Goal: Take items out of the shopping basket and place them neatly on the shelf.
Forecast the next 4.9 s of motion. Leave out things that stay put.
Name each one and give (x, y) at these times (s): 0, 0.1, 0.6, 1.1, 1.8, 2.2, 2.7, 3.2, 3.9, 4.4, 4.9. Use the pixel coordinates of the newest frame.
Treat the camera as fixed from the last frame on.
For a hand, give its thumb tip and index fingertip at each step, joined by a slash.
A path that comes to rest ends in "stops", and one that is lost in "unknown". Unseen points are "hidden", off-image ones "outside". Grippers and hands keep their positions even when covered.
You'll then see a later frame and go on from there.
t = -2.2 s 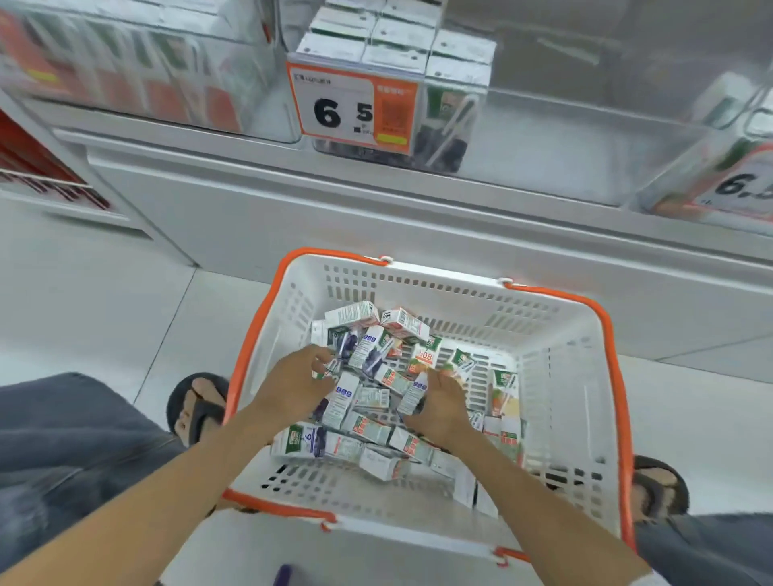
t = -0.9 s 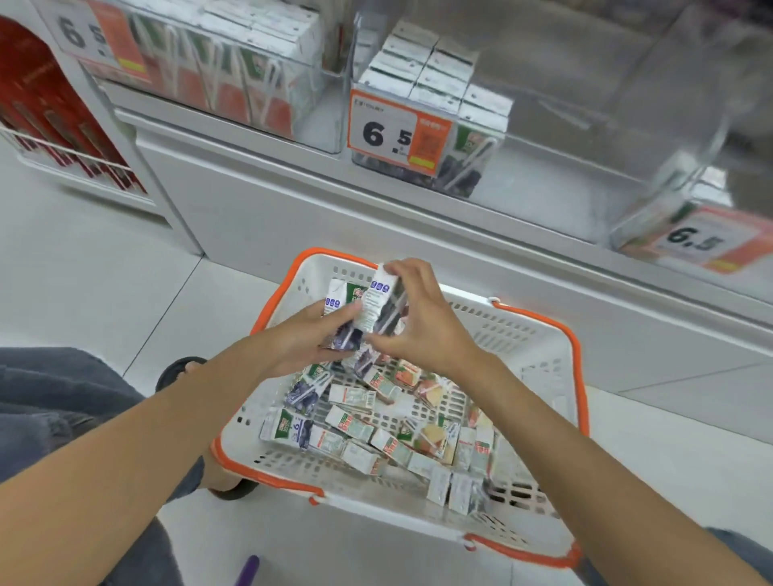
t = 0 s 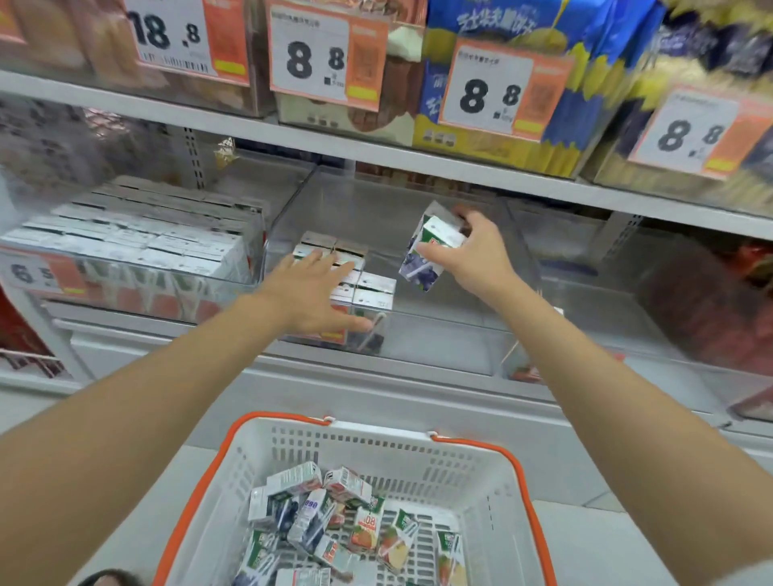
purple grape juice carton: (425, 239) (410, 239) (382, 259) stops
purple grape juice carton: (435, 253) (417, 254) (381, 273) stops
orange juice carton: (397, 540) (397, 540) (397, 540) (397, 540) (397, 540) (385, 533) (319, 584) (350, 495) (571, 330) (555, 289) (527, 295)
orange juice carton: outside outside outside outside outside outside outside (364, 493) (606, 333) (570, 283) (529, 282)
left hand: (378, 325)/(357, 260) (374, 318)/(350, 259) (371, 310)/(349, 258) (363, 323)/(346, 283) (299, 524)/(292, 514) (368, 527)/(366, 539) outside/(313, 557) (364, 493)/(354, 492) (574, 375)/(534, 292) (543, 360)/(517, 272) (543, 357)/(519, 268)
right hand: (420, 247)/(444, 218) (400, 249)/(424, 219) (369, 274)/(387, 245) (384, 267)/(405, 233) (383, 569)/(415, 507) (374, 566)/(388, 501) outside/(397, 585) (366, 510)/(370, 496) (574, 340)/(575, 302) (548, 288)/(555, 269) (519, 296)/(521, 266)

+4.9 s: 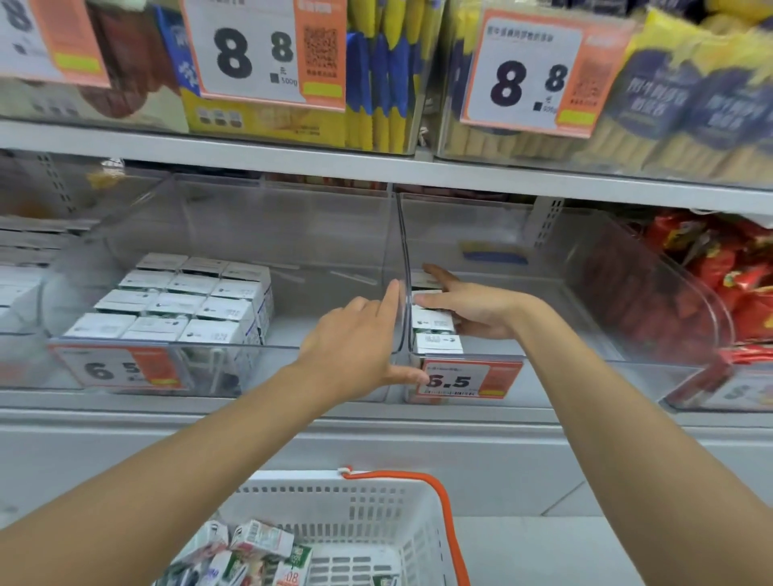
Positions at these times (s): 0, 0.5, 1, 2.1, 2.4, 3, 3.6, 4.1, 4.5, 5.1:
orange juice carton: outside outside outside outside outside (253, 538) (534, 294) (472, 322) stops
orange juice carton: outside outside outside outside outside (258, 535) (522, 305) (477, 341) (484, 344) (484, 344)
left hand: (432, 376)/(400, 270) (425, 368)/(394, 278) (250, 555)/(243, 531) outside outside outside/(266, 524) (427, 384)/(404, 300) (412, 401)/(396, 322) (352, 484)/(356, 446) outside
right hand: (413, 301)/(423, 265) (436, 290)/(439, 261) outside/(360, 580) outside outside (266, 560)/(266, 485) (521, 330)/(530, 290) (480, 349)/(451, 320) (396, 488)/(386, 484) outside/(369, 572)

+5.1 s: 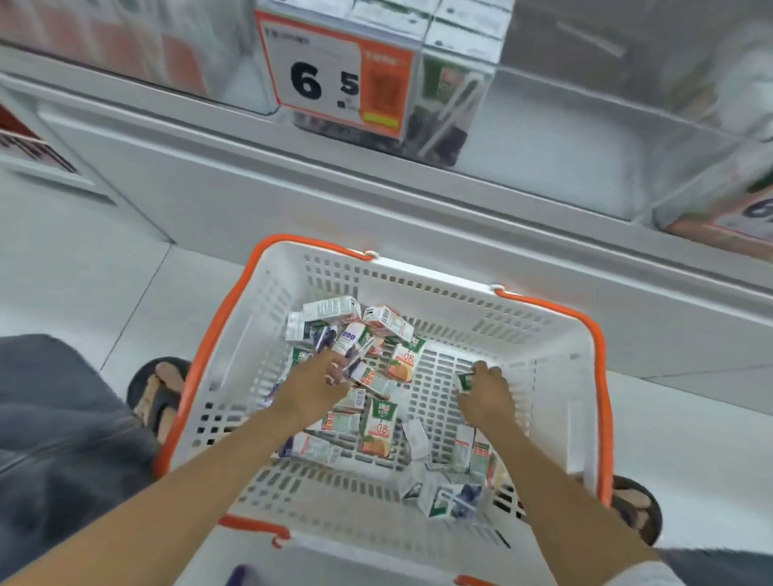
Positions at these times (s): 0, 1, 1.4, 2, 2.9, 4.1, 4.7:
orange juice carton: (466, 385) (447, 352) (516, 335) outside outside hidden hidden
orange juice carton: (405, 359) (372, 368) (486, 361) outside outside hidden hidden
red peach juice carton: (389, 323) (389, 323) (389, 323) (389, 323) (389, 323) (399, 371) (355, 381)
orange juice carton: (415, 439) (415, 439) (415, 439) (415, 439) (415, 439) (415, 439) (426, 387)
left hand: (344, 389)/(346, 376) (384, 333)/(369, 335) (529, 403)/(505, 317) outside outside (379, 364)/(373, 378) (368, 372)/(359, 360)
right hand: (460, 394)/(474, 372) (434, 362)/(455, 331) (521, 345)/(517, 298) outside outside (398, 382)/(393, 375) (440, 382)/(440, 361)

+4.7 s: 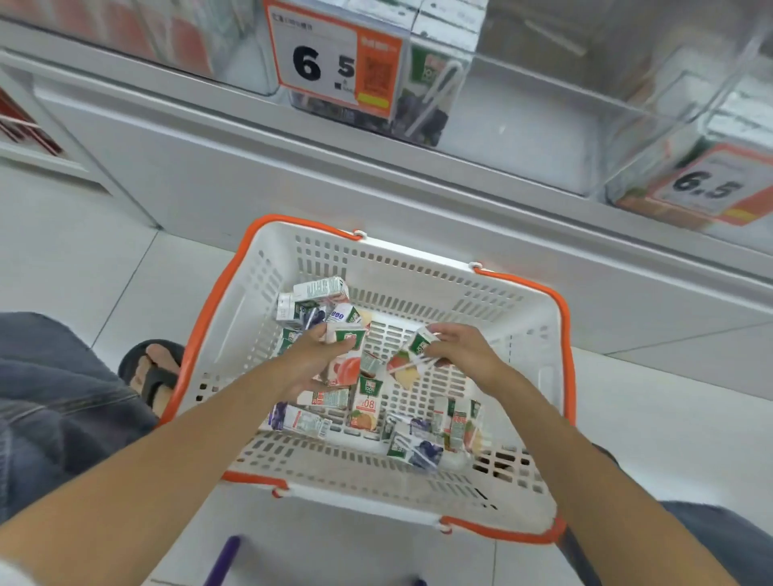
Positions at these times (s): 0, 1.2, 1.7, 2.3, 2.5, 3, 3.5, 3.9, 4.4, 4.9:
red peach juice carton: (345, 354) (629, 149) (616, 158) (650, 167) (598, 129) outside (243, 14) (228, 21) stops
orange juice carton: (412, 358) outside outside outside outside stops
purple grape juice carton: (342, 315) (342, 315) (342, 315) (342, 315) (342, 315) (342, 315) (342, 315) (342, 315) (342, 315) (327, 373)
left hand: (358, 343)/(349, 334) (733, 77)/(689, 107) (700, 96)/(674, 121) (692, 218)/(677, 119) (617, 178)/(610, 17) outside (168, 33)/outside (127, 5)/outside (277, 311)/(277, 293) (331, 358)/(326, 352)
right hand: (424, 353)/(424, 335) outside outside outside (633, 111)/(611, 59) outside outside outside (320, 343)/(350, 303) (341, 362)/(346, 320)

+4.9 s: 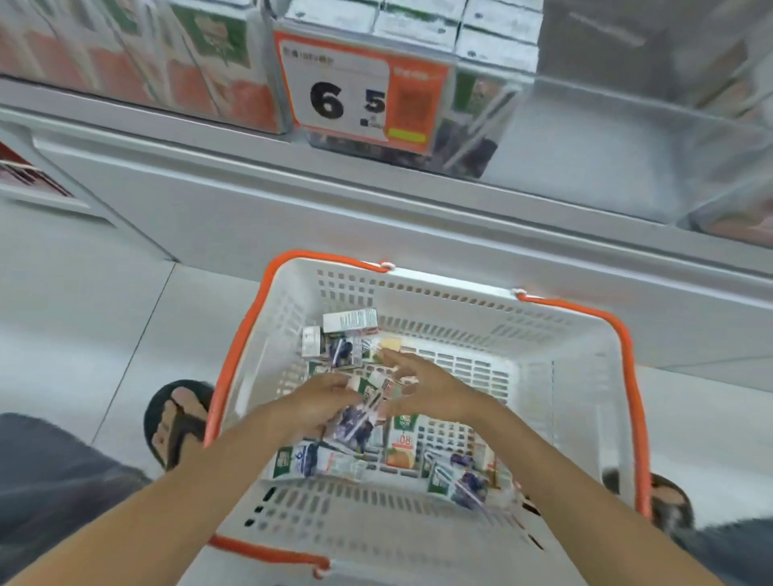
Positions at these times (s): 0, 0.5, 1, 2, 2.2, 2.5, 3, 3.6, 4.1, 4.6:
purple grape juice carton: (359, 411) (329, 390) (369, 336) (679, 120) outside outside outside outside outside (588, 69)
orange juice carton: (389, 393) (391, 371) (403, 349) outside outside outside outside outside stops
left hand: (364, 402)/(357, 392) (327, 381)/(321, 360) (402, 335)/(377, 314) outside outside outside outside outside outside (400, 80)/outside
right hand: (376, 408)/(376, 355) (397, 381)/(395, 375) (406, 380)/(403, 352) outside outside outside outside outside outside (602, 42)/(605, 32)

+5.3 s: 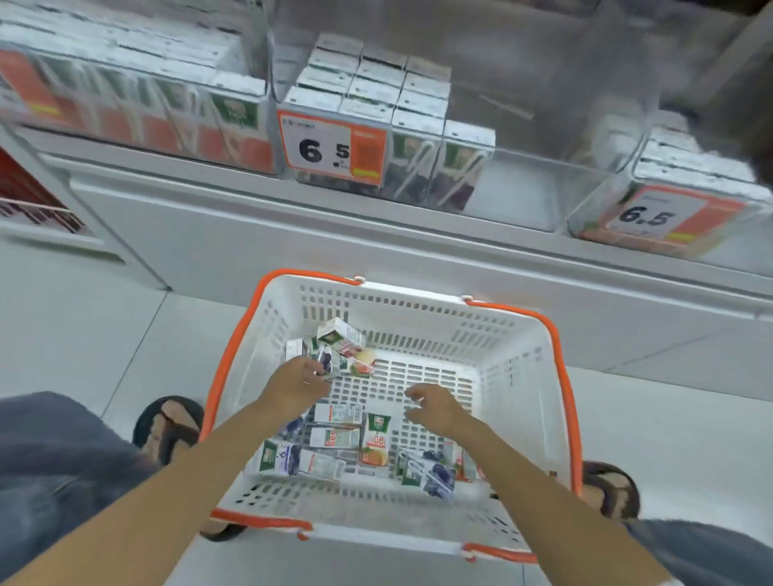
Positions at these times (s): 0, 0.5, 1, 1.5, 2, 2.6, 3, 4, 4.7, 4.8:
orange juice carton: (376, 439) (374, 454) (382, 426) (376, 418) (458, 363) outside (736, 121) hidden hidden hidden
orange juice carton: hidden (452, 449) (452, 449) (445, 422) (465, 363) outside (720, 150) hidden hidden hidden
orange juice carton: hidden (468, 457) (468, 457) (468, 457) (468, 457) (468, 457) (468, 457) (468, 457) (431, 392) (390, 393)
left hand: (329, 390)/(323, 374) (357, 440)/(360, 423) (396, 441)/(386, 423) (391, 427)/(372, 407) (478, 378)/(465, 343) (737, 208)/(705, 40) (664, 213)/(687, 45) (385, 390)/(376, 374) (389, 411)/(378, 388) (389, 418)/(383, 395)
right hand: (406, 412)/(407, 392) (379, 458)/(386, 429) (410, 422)/(406, 395) (430, 446)/(444, 392) (469, 349)/(461, 307) outside (693, 149)/(680, 117) (452, 427)/(449, 403) (422, 387)/(433, 373) (388, 390)/(392, 373)

